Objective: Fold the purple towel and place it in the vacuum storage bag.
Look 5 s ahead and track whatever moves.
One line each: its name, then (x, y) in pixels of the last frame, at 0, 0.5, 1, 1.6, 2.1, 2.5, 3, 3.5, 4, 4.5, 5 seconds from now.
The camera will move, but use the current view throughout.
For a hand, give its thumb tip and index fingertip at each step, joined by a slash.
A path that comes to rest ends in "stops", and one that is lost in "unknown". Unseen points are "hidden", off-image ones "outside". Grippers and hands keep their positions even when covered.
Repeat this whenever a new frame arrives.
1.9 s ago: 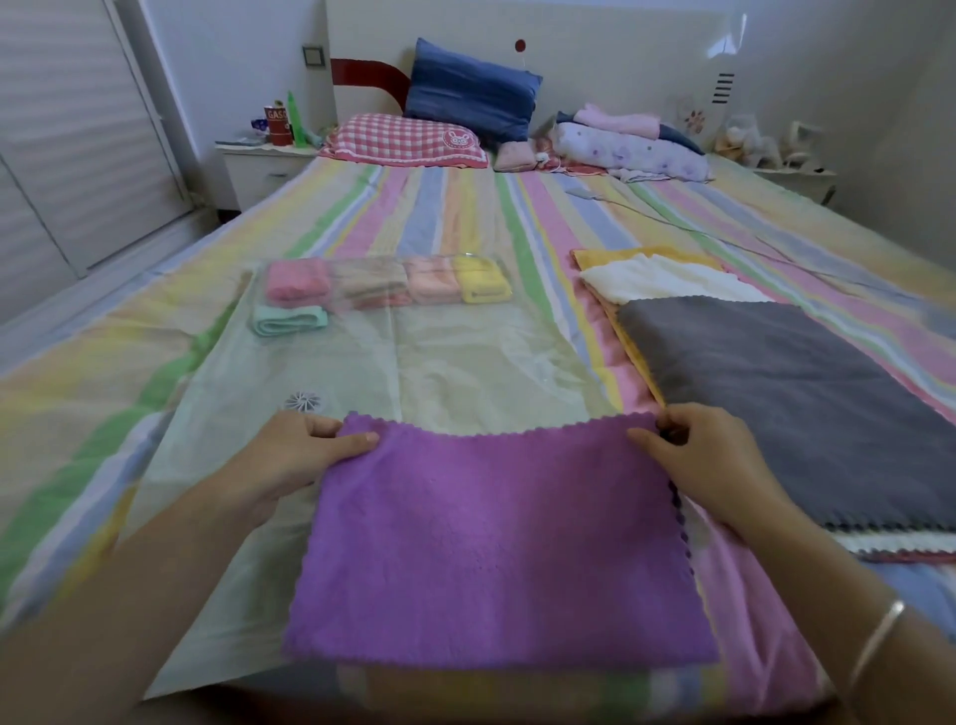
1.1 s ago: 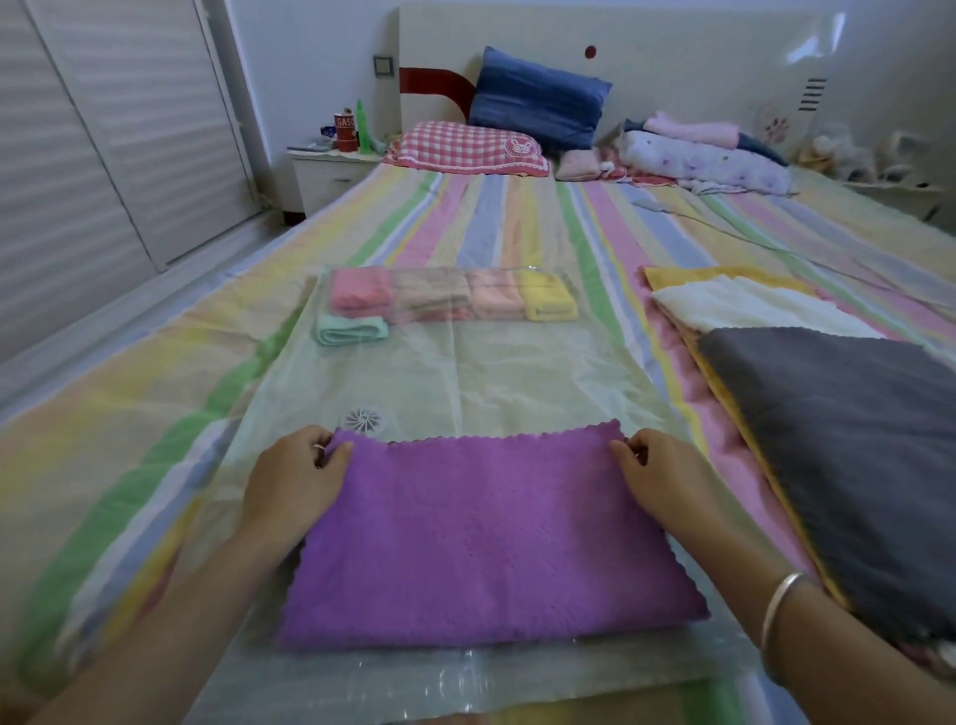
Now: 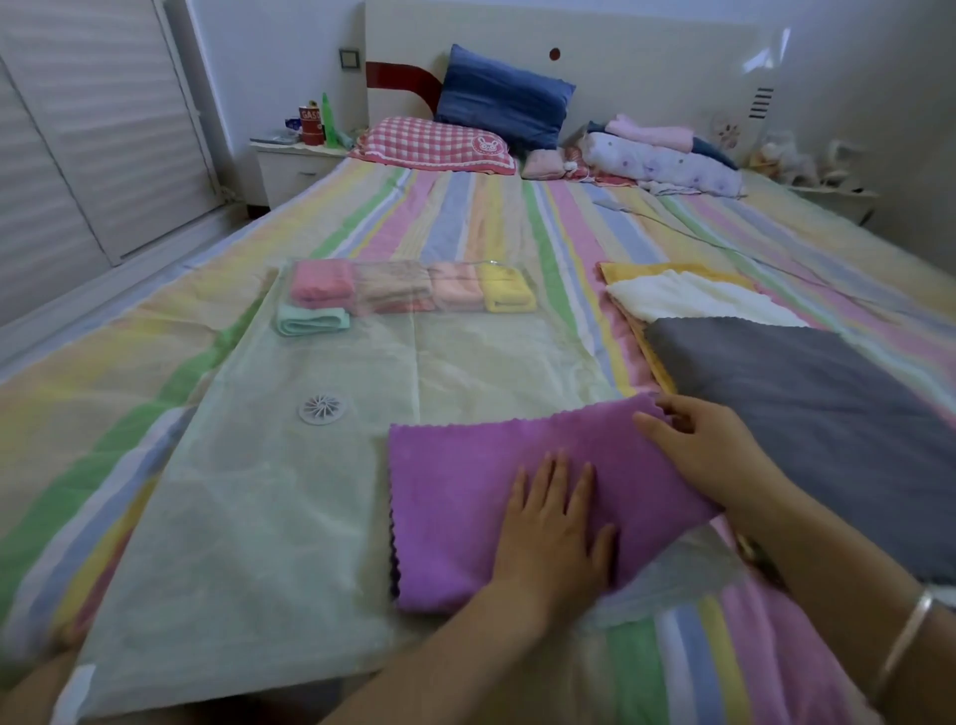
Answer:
purple towel: (530, 501) (500, 511) (489, 517) (494, 521) (497, 517) (526, 540) (523, 533) (528, 531) (495, 531) (531, 546) (578, 562)
left hand: (612, 532)/(591, 485) (404, 461)/(437, 471) (438, 491)/(425, 414) (469, 552)/(460, 500) (514, 636)/(507, 582) (488, 570)/(474, 552) (477, 482)/(458, 498) (516, 524)/(507, 472) (479, 516)/(479, 497) (463, 679)/(453, 617) (449, 619)/(461, 598)
right hand: (633, 410)/(630, 411) (442, 490)/(449, 458) (504, 486)/(501, 444) (503, 633)/(509, 551) (569, 604)/(522, 554) (592, 539)/(599, 496) (572, 497)/(580, 490) (572, 500)/(587, 461) (511, 589)/(508, 511) (541, 605)/(545, 530) (590, 613)/(599, 552)

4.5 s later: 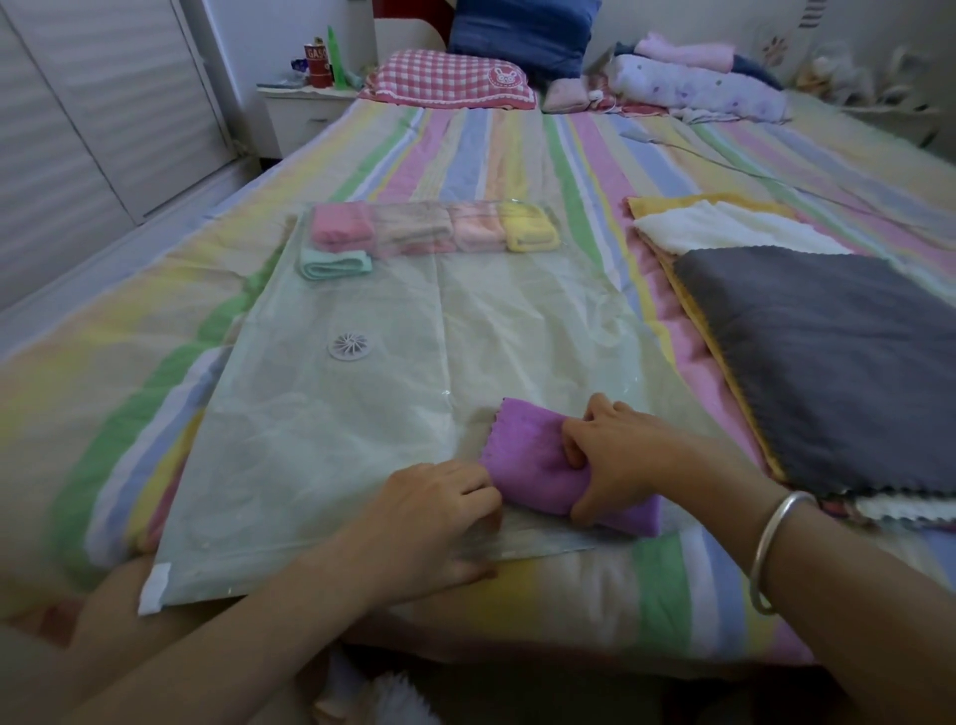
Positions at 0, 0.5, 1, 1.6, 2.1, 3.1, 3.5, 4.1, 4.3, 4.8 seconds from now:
purple towel: (560, 465) (606, 477) (540, 531) (560, 427) (482, 299) (392, 228) (400, 236) (414, 247) stops
clear vacuum storage bag: (445, 362) (446, 362) (447, 363) (486, 403) (495, 405) (450, 312) (453, 312) (474, 360) (482, 397) (503, 413)
left hand: (497, 580)/(486, 529) (483, 528)/(493, 511) (445, 474)/(478, 474) (603, 459)/(653, 403) (377, 296)/(403, 286) (365, 261)/(372, 242) (352, 271)/(361, 248) (415, 279)/(405, 258) (504, 321)/(509, 278) (600, 486)/(597, 446)
right hand: (570, 520)/(573, 454) (617, 527)/(626, 472) (584, 612)/(543, 521) (530, 467)/(553, 432) (469, 330)/(498, 296) (385, 228)/(405, 236) unknown

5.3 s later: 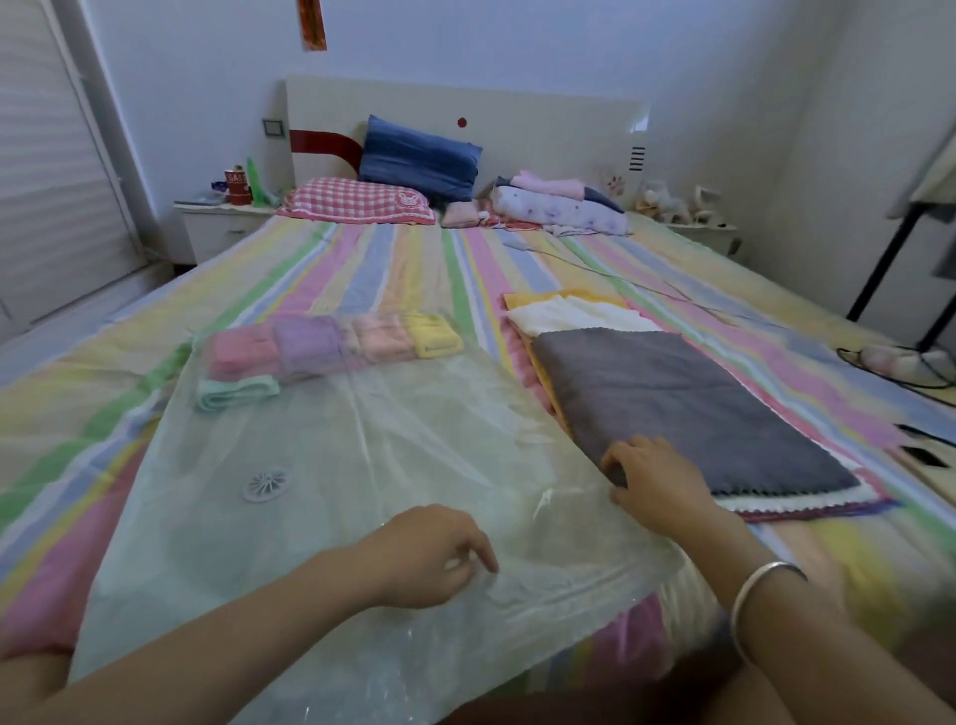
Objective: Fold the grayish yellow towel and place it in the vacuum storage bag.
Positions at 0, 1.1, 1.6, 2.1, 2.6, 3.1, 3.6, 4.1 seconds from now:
gray and yellow towel: (675, 407) (620, 414) (589, 429) (405, 407) (469, 556) (458, 566) (463, 582) (435, 554)
left hand: (475, 559)/(497, 567) (475, 437)/(465, 361) (413, 420)/(430, 424) (207, 314)/(222, 303) (309, 504)/(309, 513) (330, 448)/(324, 454) (341, 466)/(333, 476) (279, 451)/(262, 470)
right hand: (612, 478)/(607, 461) (497, 374)/(499, 369) (534, 497)/(526, 478) (489, 383)/(480, 387) (511, 549)/(516, 544) (536, 464)/(550, 469) (535, 467)/(549, 468) (486, 419)/(499, 422)

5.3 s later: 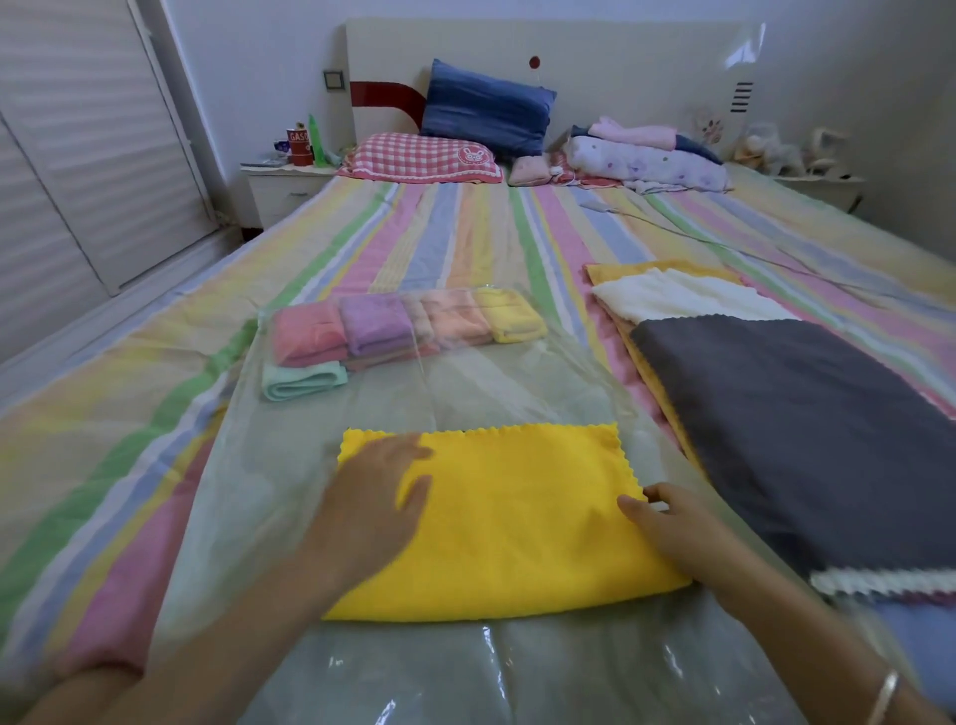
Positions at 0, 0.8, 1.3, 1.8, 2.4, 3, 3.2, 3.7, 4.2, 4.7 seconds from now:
gray and yellow towel: (500, 520) (484, 535) (484, 541) (465, 544) (463, 535) (485, 565) (483, 562) (493, 554) (469, 560) (543, 579)
clear vacuum storage bag: (448, 456) (448, 456) (448, 456) (448, 456) (448, 456) (448, 456) (448, 456) (448, 456) (448, 456) (454, 499)
left hand: (432, 469)/(429, 445) (412, 471)/(441, 493) (438, 493)/(411, 437) (428, 505)/(437, 447) (472, 580)/(488, 557) (457, 528)/(438, 553) (444, 517)/(419, 553) (481, 541)/(476, 497) (445, 538)/(466, 491) outside/(535, 692)
right hand: (617, 491)/(627, 494) (430, 543)/(430, 500) (512, 486)/(505, 449) (469, 528)/(485, 489) (503, 636)/(498, 602) (521, 494)/(532, 478) (519, 521)/(528, 478) (525, 514)/(536, 467) (470, 632)/(468, 529) (549, 637)/(567, 570)

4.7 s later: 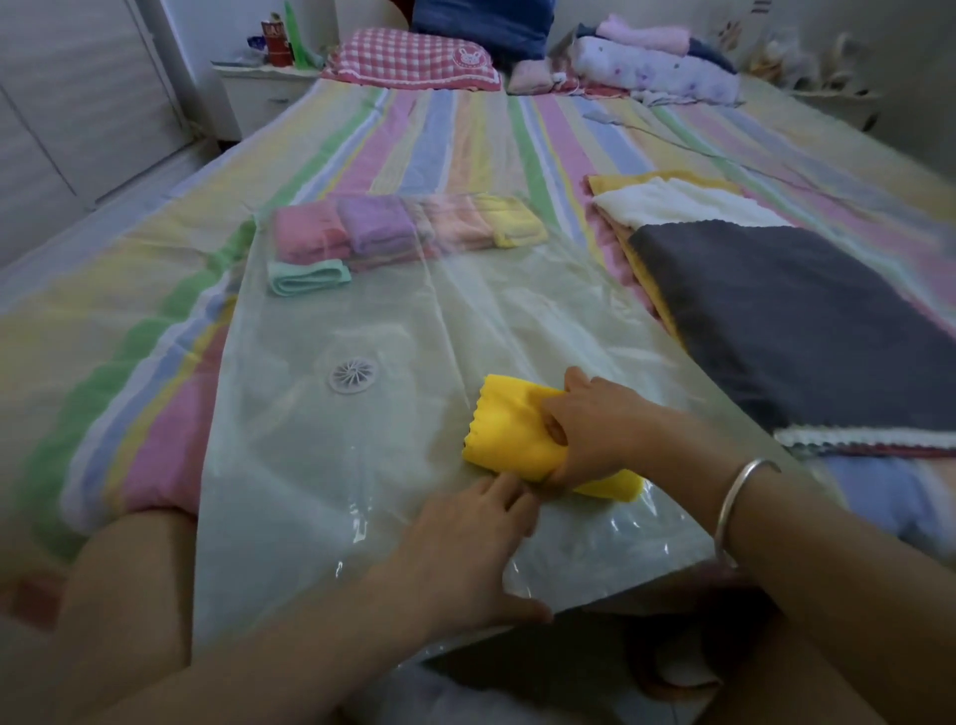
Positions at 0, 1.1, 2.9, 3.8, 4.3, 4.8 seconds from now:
gray and yellow towel: (541, 438) (607, 425) hidden hidden (436, 215) (436, 215)
clear vacuum storage bag: (460, 374) (458, 377) (434, 316) (436, 321) (436, 322) (460, 363)
left hand: (554, 606)/(533, 519) (445, 641)/(477, 631) (361, 166)/(365, 160) (386, 218)/(378, 199) (404, 210)/(412, 201) (569, 364)/(578, 320)
right hand: (545, 483)/(562, 430) (610, 506)/(651, 463) unknown

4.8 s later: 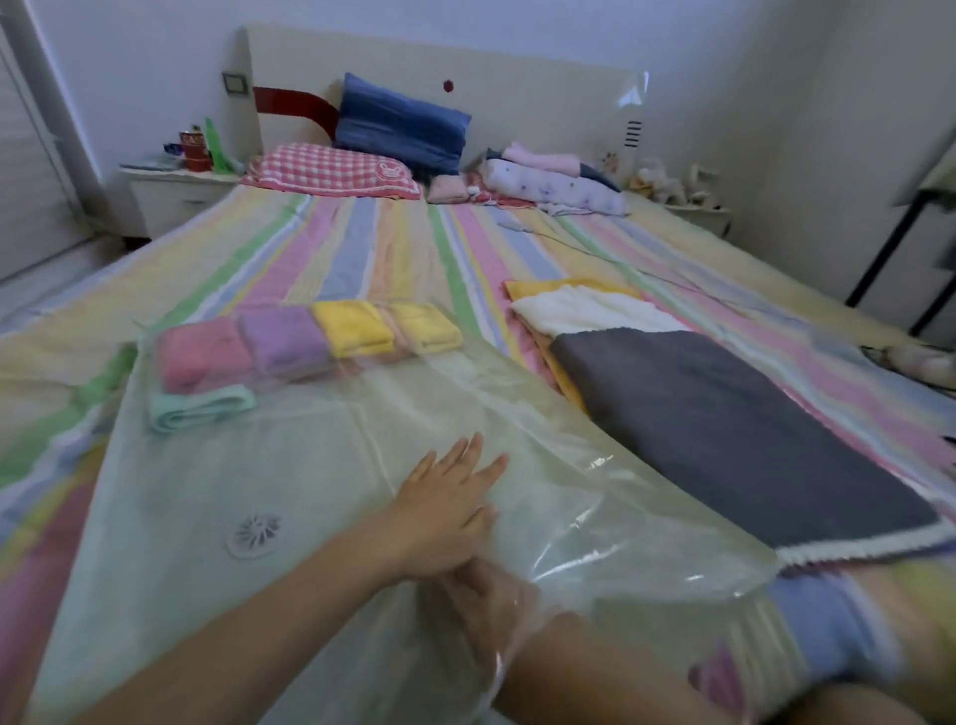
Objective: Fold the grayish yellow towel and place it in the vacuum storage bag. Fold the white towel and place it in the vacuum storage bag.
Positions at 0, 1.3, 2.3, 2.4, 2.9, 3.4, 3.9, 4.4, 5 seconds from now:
gray and yellow towel: (717, 426) (744, 429) (465, 395) (426, 437) (461, 648) (461, 562) (474, 583) (485, 593) (449, 553)
left hand: (500, 500)/(505, 445) (581, 598)/(542, 594) (281, 300)/(315, 289) (236, 326)/(280, 331) (319, 684)/(320, 675) (313, 497)/(323, 496) (416, 493)/(407, 511) (426, 549)/(422, 544) (240, 464)/(269, 448)
right hand: (482, 612)/(438, 559) (704, 471)/(713, 496) (588, 464)/(586, 468) (561, 441)/(560, 455) (570, 566)/(587, 592) (585, 427)/(601, 436) (550, 467)/(566, 463) (560, 450)/(568, 458) (541, 439)/(549, 443)

